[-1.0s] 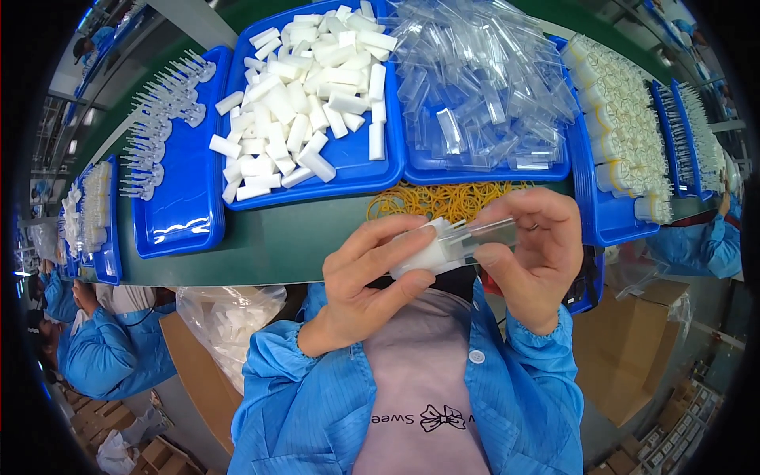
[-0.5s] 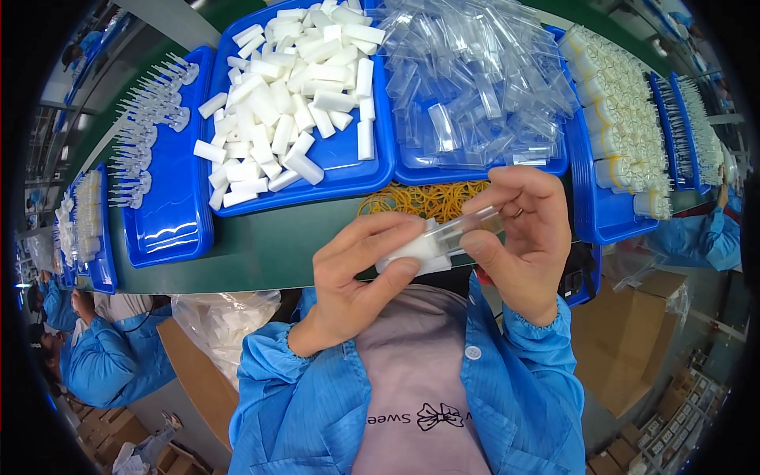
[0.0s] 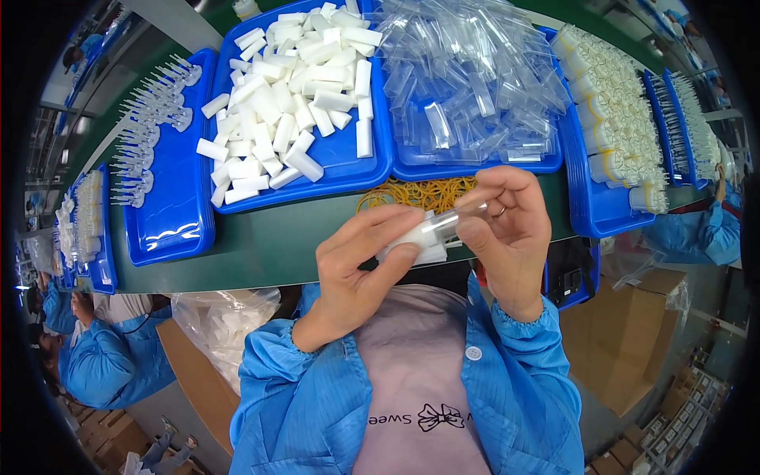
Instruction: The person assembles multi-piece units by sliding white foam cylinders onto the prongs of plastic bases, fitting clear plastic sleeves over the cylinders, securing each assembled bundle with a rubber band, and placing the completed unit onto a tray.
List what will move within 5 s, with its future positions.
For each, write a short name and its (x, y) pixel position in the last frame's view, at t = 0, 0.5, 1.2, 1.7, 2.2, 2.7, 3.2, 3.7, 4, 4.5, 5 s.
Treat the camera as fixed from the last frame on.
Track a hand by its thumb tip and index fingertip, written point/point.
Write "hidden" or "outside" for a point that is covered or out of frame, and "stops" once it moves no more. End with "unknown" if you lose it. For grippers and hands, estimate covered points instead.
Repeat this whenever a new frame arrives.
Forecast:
pronged plastic base with white foam cylinders: (414, 241) (415, 238) (444, 257) (431, 255) (432, 241) (378, 215) (379, 221) (385, 232) (381, 235) (373, 241) (382, 255)
clear plastic sleeve: (452, 221) (448, 223) (449, 211) (437, 252) (437, 243) (377, 227) (369, 223) (385, 240) (381, 242) hidden hidden
clear plastic sleeve: (438, 125) (438, 125) (438, 125) (438, 125) (438, 125) (438, 125) (440, 143) (449, 197) (435, 217) (428, 243) (429, 247)
left hand: (411, 247)/(415, 213) (415, 245)/(417, 211) (428, 242)/(455, 222) (418, 255)/(435, 217) (420, 253)/(436, 208) (357, 224)/(364, 182) (378, 246)/(356, 194) (389, 260)/(369, 214) (387, 261)/(368, 217) (380, 262)/(368, 231) (386, 277)/(377, 245)
right hand: (457, 227)/(480, 174) (452, 223)/(477, 175) (435, 302)/(444, 184) (430, 293)/(417, 214) (427, 282)/(412, 249) (433, 137)/(429, 86) (451, 152)/(448, 108) (460, 210)/(469, 147) (435, 238)/(447, 179) (428, 274)/(450, 219) (428, 271)/(446, 218)

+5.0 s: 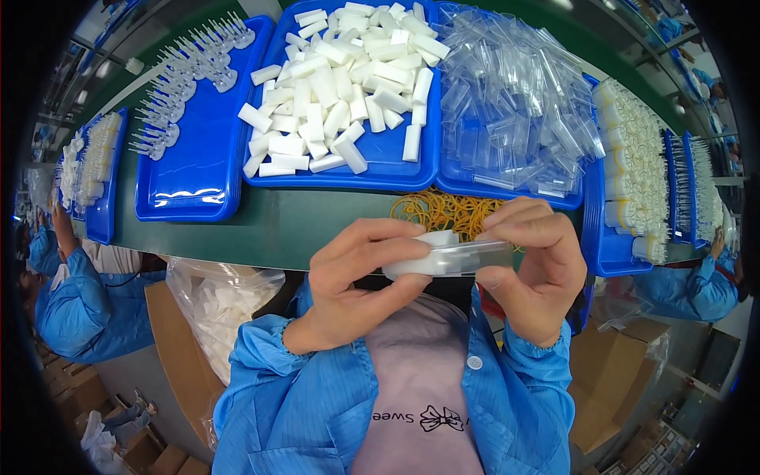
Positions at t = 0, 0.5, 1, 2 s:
pronged plastic base with white foam cylinders: (420, 256) (428, 243) (442, 233) (451, 251)
clear plastic sleeve: (471, 256) (473, 241) (479, 240) (464, 268)
left hand: (418, 278)/(420, 246) (434, 276)/(422, 206) (416, 258)/(412, 212) (418, 283)/(414, 227)
right hand: (467, 278)/(495, 233) (471, 259)/(494, 218) (512, 236)/(520, 218) (482, 269)/(497, 254)

